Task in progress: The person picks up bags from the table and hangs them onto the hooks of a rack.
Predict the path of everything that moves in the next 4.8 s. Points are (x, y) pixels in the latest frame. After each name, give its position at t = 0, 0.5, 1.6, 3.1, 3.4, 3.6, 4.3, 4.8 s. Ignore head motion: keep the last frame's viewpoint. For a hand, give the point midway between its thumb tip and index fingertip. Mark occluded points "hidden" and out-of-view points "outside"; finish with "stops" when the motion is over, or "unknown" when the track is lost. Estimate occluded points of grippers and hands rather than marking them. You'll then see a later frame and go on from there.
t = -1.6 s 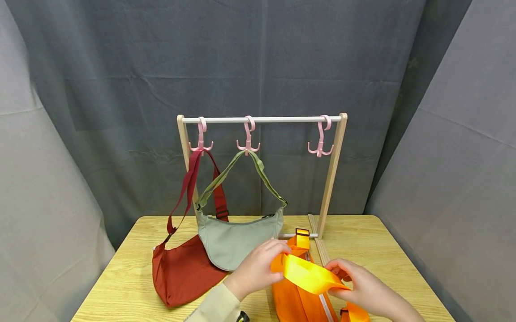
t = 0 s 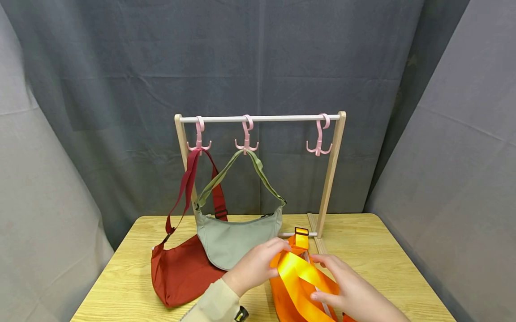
left hand: (294, 257) (296, 258) (302, 261) (305, 263) (302, 262) (299, 260) (296, 255) (298, 248)
right hand: (315, 272) (302, 271) (303, 270) (308, 271) (310, 271) (313, 271) (313, 265) (319, 259)

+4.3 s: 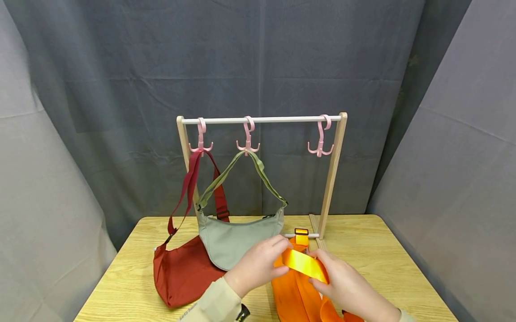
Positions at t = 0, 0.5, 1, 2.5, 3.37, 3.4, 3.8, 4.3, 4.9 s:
orange shoulder bag: (302, 292) (303, 289) (304, 288) (304, 282) (311, 282) (311, 281) (289, 275) (305, 274) (293, 262)
left hand: (297, 256) (299, 249) (300, 242) (293, 217) (294, 206) (295, 205) (295, 200) (295, 190) (296, 169)
right hand: (315, 266) (320, 260) (323, 251) (330, 220) (337, 206) (338, 205) (339, 199) (338, 187) (342, 167)

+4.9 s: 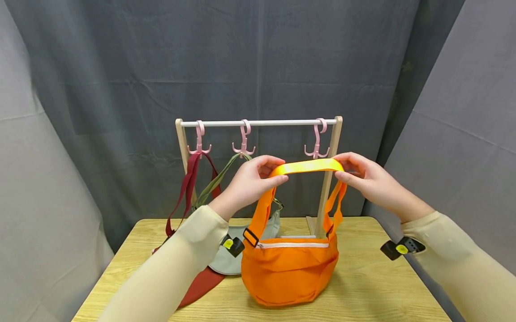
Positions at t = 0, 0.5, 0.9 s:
orange shoulder bag: (290, 262) (303, 263) (294, 252)
left hand: (293, 171) (290, 160) (288, 158)
right hand: (338, 169) (338, 158) (338, 152)

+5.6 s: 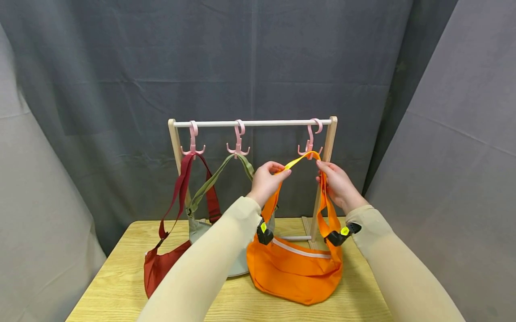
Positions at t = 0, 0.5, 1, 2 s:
left hand: (294, 170) (292, 174) (291, 178) (286, 190)
right hand: (322, 163) (320, 165) (321, 171) (324, 183)

